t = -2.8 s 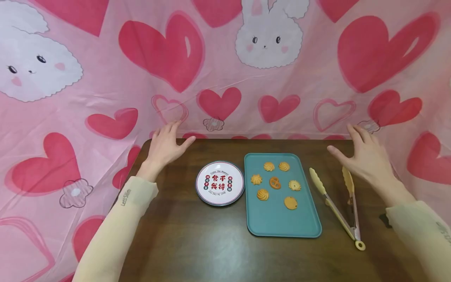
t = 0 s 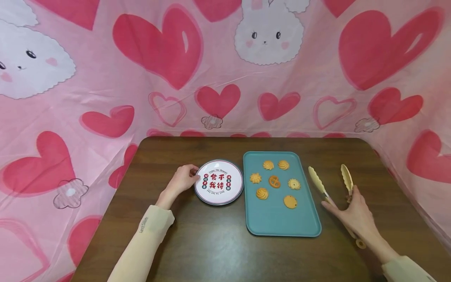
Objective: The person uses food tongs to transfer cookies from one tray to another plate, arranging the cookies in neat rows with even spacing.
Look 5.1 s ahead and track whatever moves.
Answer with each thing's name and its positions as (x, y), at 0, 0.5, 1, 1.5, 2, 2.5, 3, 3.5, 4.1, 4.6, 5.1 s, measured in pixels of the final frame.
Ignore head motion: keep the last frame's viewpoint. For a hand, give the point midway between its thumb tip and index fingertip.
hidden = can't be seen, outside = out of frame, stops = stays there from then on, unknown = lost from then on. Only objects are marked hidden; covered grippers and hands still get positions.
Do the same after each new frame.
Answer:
yellow-tipped metal tongs: (340, 203) (339, 201) (340, 197) (340, 187) (338, 174) (329, 170) (314, 168) (309, 170) (309, 170) (308, 166) (292, 158)
round swirl butter cookie: (283, 164) (283, 164) (283, 164) (283, 164) (283, 164) (283, 164) (283, 164) (283, 164) (284, 164) (284, 160) (267, 154)
right hand: (341, 196) (341, 195) (345, 191) (340, 186) (338, 173) (327, 169) (313, 168) (309, 171) (308, 171) (308, 166) (291, 159)

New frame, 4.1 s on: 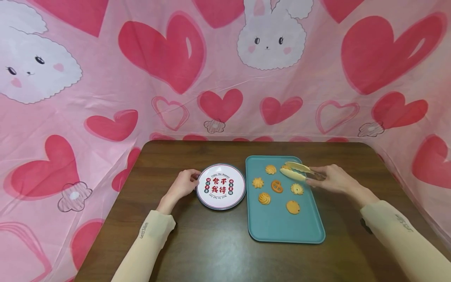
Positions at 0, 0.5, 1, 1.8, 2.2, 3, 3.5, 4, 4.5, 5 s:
yellow-tipped metal tongs: (311, 175) (311, 171) (295, 163) (261, 162) (248, 165) (236, 172) stops
round swirl butter cookie: (287, 168) (286, 164) (269, 158) (238, 161) (226, 165) (215, 171) stops
right hand: (311, 176) (311, 171) (293, 163) (261, 165) (247, 168) (234, 174) (232, 175) (232, 176) (232, 175) (234, 173)

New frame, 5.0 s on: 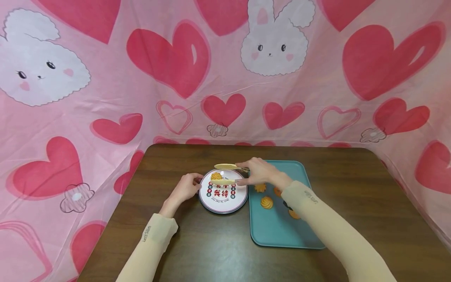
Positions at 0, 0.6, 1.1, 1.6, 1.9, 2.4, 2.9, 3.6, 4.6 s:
yellow-tipped metal tongs: (238, 175) (259, 164) (280, 164) (290, 169) (294, 174) stops
right hand: (236, 176) (258, 165) (279, 166) (291, 171) (295, 175) stops

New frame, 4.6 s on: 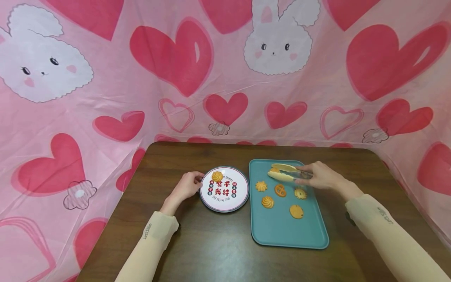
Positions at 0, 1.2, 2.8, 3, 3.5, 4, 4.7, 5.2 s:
yellow-tipped metal tongs: (297, 175) (264, 167) (250, 175) (251, 175) (251, 175) (261, 169) (281, 178) (283, 183)
round golden cookie: (275, 170) (242, 165) (232, 174) stops
right hand: (297, 176) (264, 169) (250, 177) (250, 177) (250, 177) (260, 171) (281, 179) (283, 184)

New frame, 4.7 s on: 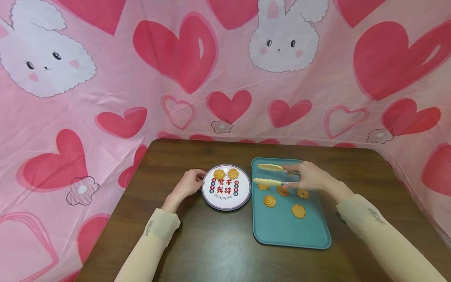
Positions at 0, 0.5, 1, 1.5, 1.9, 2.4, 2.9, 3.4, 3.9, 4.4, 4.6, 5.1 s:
yellow-tipped metal tongs: (284, 177) (286, 182) (286, 184) (286, 184) (286, 185) (286, 185) (286, 180) (277, 175) (255, 176) (241, 180) (238, 181) (233, 184)
flower-shaped butter cookie: (264, 186) (264, 186) (264, 186) (264, 186) (264, 184) (263, 183) (263, 178) (253, 175) (232, 176) (219, 180) (215, 182) (212, 185)
right hand: (284, 178) (286, 184) (287, 186) (286, 187) (286, 187) (286, 187) (286, 182) (277, 178) (254, 178) (239, 182) (235, 183) (231, 186)

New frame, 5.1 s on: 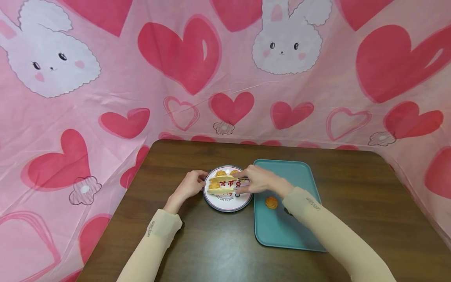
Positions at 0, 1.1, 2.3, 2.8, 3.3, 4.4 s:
yellow-tipped metal tongs: (235, 185) (235, 186) (254, 175) (276, 176) (294, 181) (309, 194)
right hand: (233, 187) (231, 187) (253, 178) (276, 179) (295, 184) (310, 196)

